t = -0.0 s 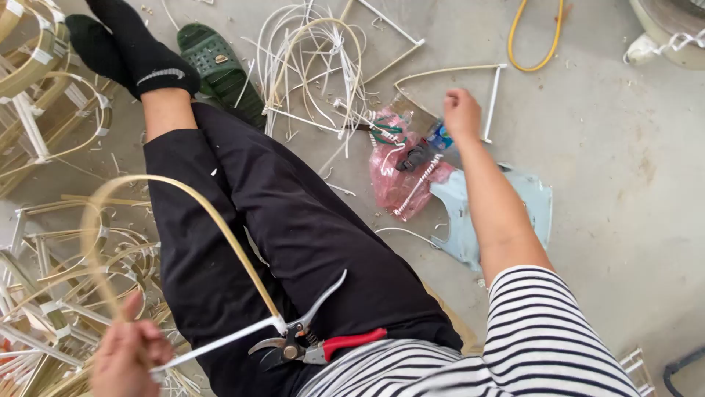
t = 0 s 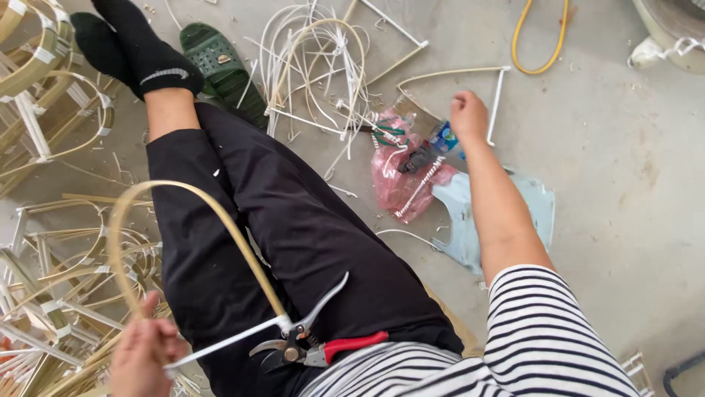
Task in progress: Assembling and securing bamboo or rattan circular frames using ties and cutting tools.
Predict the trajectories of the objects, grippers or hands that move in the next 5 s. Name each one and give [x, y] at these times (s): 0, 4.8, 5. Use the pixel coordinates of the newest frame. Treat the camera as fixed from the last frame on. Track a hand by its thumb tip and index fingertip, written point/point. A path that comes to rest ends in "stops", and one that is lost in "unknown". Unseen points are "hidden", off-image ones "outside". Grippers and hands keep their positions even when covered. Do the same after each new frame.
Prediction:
red-handled pruning shears: [305, 346] hidden outside
single bamboo arch with white crossbar: [196, 270] hidden outside
left hand: [141, 324]/[149, 302] [297, 332]/[293, 337] [296, 311]/[286, 321]

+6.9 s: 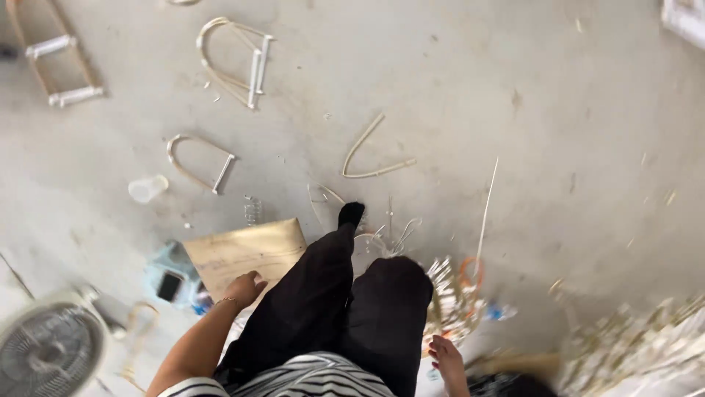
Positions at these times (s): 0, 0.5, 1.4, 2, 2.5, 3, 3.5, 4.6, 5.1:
tied bundle of uneven bamboo arches: [235, 61] [235, 61] [197, 216] [214, 237] [275, 257] [293, 223] [274, 265] [313, 391] outside
bamboo arch bundle with white ties: hidden hidden [134, 171] [126, 312] [222, 325] [250, 291] [228, 361] outside outside
bamboo arch bundle with double white crossbar: [201, 163] [201, 163] [201, 163] [201, 163] [201, 163] [32, 228] [219, 246] [282, 346] outside
left hand: [261, 283]/[254, 276] [224, 368]/[225, 371] [169, 225]/[160, 225] [161, 296]/[163, 289] [222, 302]/[223, 298] [238, 269]/[239, 265] [204, 344]/[211, 333] outside outside
right hand: [428, 343]/[426, 337] [302, 193]/[303, 190] [164, 194]/[158, 186] [157, 307]/[155, 302] [91, 224]/[78, 223] [86, 219]/[78, 218] [198, 341]/[204, 338] outside outside

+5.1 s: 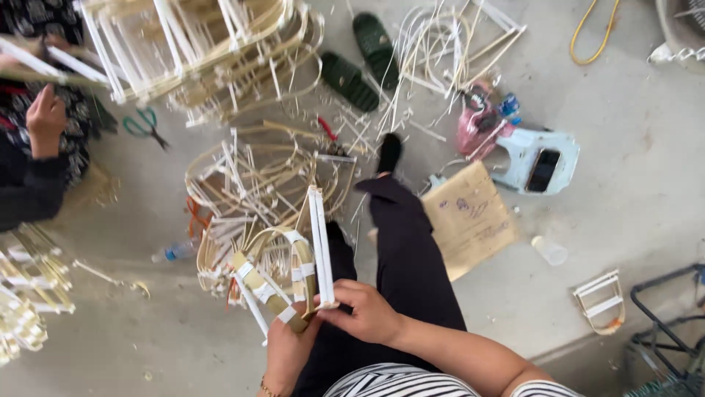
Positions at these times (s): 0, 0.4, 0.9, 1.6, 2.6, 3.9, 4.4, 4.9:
tied bundle of uneven bamboo arches: [264, 292] [289, 115] [376, 77] [376, 77] [376, 77] [376, 77] [376, 77] [393, 77]
bamboo arch bundle with white ties: [289, 265] [315, 119] [374, 81] stops
bamboo arch bundle with double white crossbar: [316, 248] [459, 34] outside [367, 140] [410, 169] [350, 167] [191, 227] [191, 227]
left hand: [322, 312]/[318, 298] [354, 123]/[346, 114] [333, 137]/[325, 134] [325, 179]/[319, 159] [408, 315]/[404, 311] [348, 240]/[348, 229] [266, 246]/[245, 251] [360, 198]/[340, 180]
right hand: [324, 311]/[321, 297] [470, 80]/[462, 83] outside/[435, 6] [410, 202]/[407, 207] [476, 252]/[465, 226] [424, 277]/[433, 242] [422, 124]/[423, 113] [403, 114]/[407, 111]

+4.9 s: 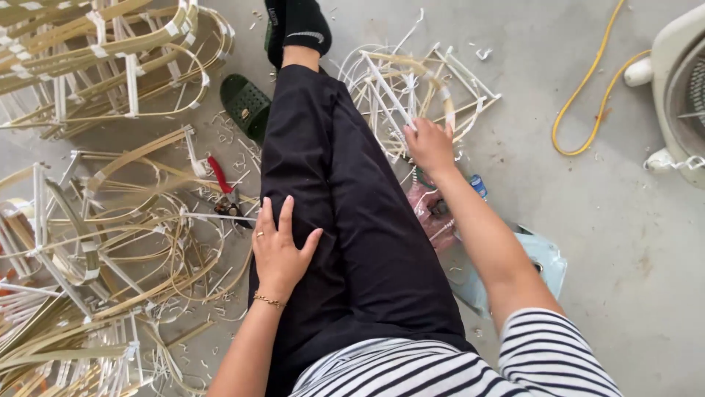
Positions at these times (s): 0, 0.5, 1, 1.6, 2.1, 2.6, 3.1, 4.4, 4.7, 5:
green-handled scissors: [416, 171] [416, 171] [416, 171] [416, 171] [416, 171] [418, 172] [433, 179] [364, 325] [367, 323] [375, 334]
tied bundle of uneven bamboo arches: [410, 94] [443, 108] [373, 192] [310, 195] [219, 188] [206, 197] [241, 189] [303, 222] [304, 229] [316, 228]
left hand: [319, 230]/[288, 196] [309, 224]/[284, 195] [255, 305]/[228, 305] [320, 316]/[312, 299] [198, 262]/[223, 252] [181, 277]/[218, 266] [238, 252]/[272, 235] [213, 341]/[255, 293] [216, 355]/[249, 300] [234, 331]/[267, 287]
right hand: [410, 128]/[416, 126] [544, 136]/[518, 142] [458, 213]/[432, 236] [467, 175]/[445, 174] [430, 207]/[431, 204] [433, 172]/[432, 169] [443, 174]/[442, 167] outside/[341, 393] outside/[350, 385] outside

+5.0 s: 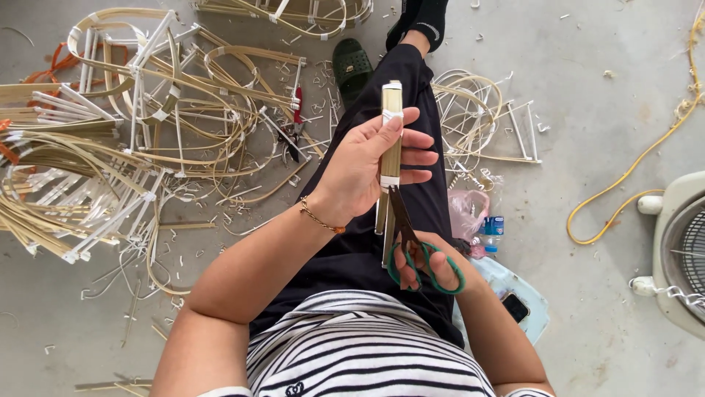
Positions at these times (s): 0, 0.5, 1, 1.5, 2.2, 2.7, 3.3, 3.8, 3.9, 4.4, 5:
green-handled scissors: [410, 243] [410, 243] [413, 249] [404, 242] [415, 240] [415, 239] [414, 224] [412, 223] [415, 222] [411, 230] [413, 218]
tied bundle of uneven bamboo arches: [391, 149] [389, 152] [376, 154] [387, 150] [401, 142] [420, 139] [419, 128] [419, 128] [407, 124] [415, 132] [402, 120]
left hand: [389, 116]/[414, 110] [390, 127]/[417, 119] [372, 128]/[398, 117] [386, 135]/[412, 122] [401, 96]/[445, 104] [422, 112]/[461, 111] [414, 118]/[451, 117] [408, 143]/[446, 140] [400, 141]/[437, 138] [396, 153]/[435, 149] [394, 121]/[431, 112]
right hand: [442, 261]/[401, 264] [442, 258]/[393, 258] [422, 264]/[405, 268] [423, 259]/[391, 259] [426, 258]/[405, 255] [434, 262]/[400, 249] [447, 242]/[392, 227] [430, 231]/[403, 243] [427, 234]/[409, 246] [433, 237]/[399, 245] [451, 228]/[393, 233]

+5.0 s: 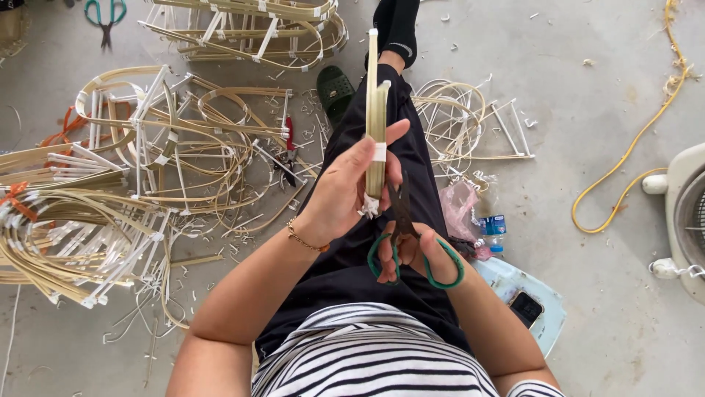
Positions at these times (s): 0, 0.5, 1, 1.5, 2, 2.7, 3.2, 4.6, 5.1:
green-handled scissors: [404, 229] [400, 229] [406, 231] [409, 216] [449, 199] hidden hidden [447, 186] [447, 186]
tied bundle of uneven bamboo arches: [376, 138] [379, 137] [359, 120] [378, 117] [354, 88] [424, 142] [307, 47] [391, 180] [394, 174]
bamboo arch bundle with white ties: [452, 121] [452, 121] [452, 121] [452, 121] [452, 121] [452, 121] [452, 121] [452, 121] [483, 157]
small bamboo arch with white crossbar: hidden hidden hidden hidden hidden [426, 159] [578, 179] [546, 203] [546, 203]
left hand: [367, 140]/[403, 128] [375, 158]/[415, 152] [365, 153]/[404, 147] [378, 158]/[418, 152] [323, 125]/[336, 121] [415, 181]/[415, 174] [291, 75]/[312, 42] [382, 157]/[380, 131] [384, 154]/[380, 129]
right hand: [437, 234]/[385, 246] [427, 233]/[383, 247] [419, 236]/[405, 254] [426, 219]/[402, 241] [441, 211]/[458, 199] [464, 172]/[443, 156] [543, 191]/[534, 195] [468, 150]/[472, 149] [466, 138]/[469, 130]

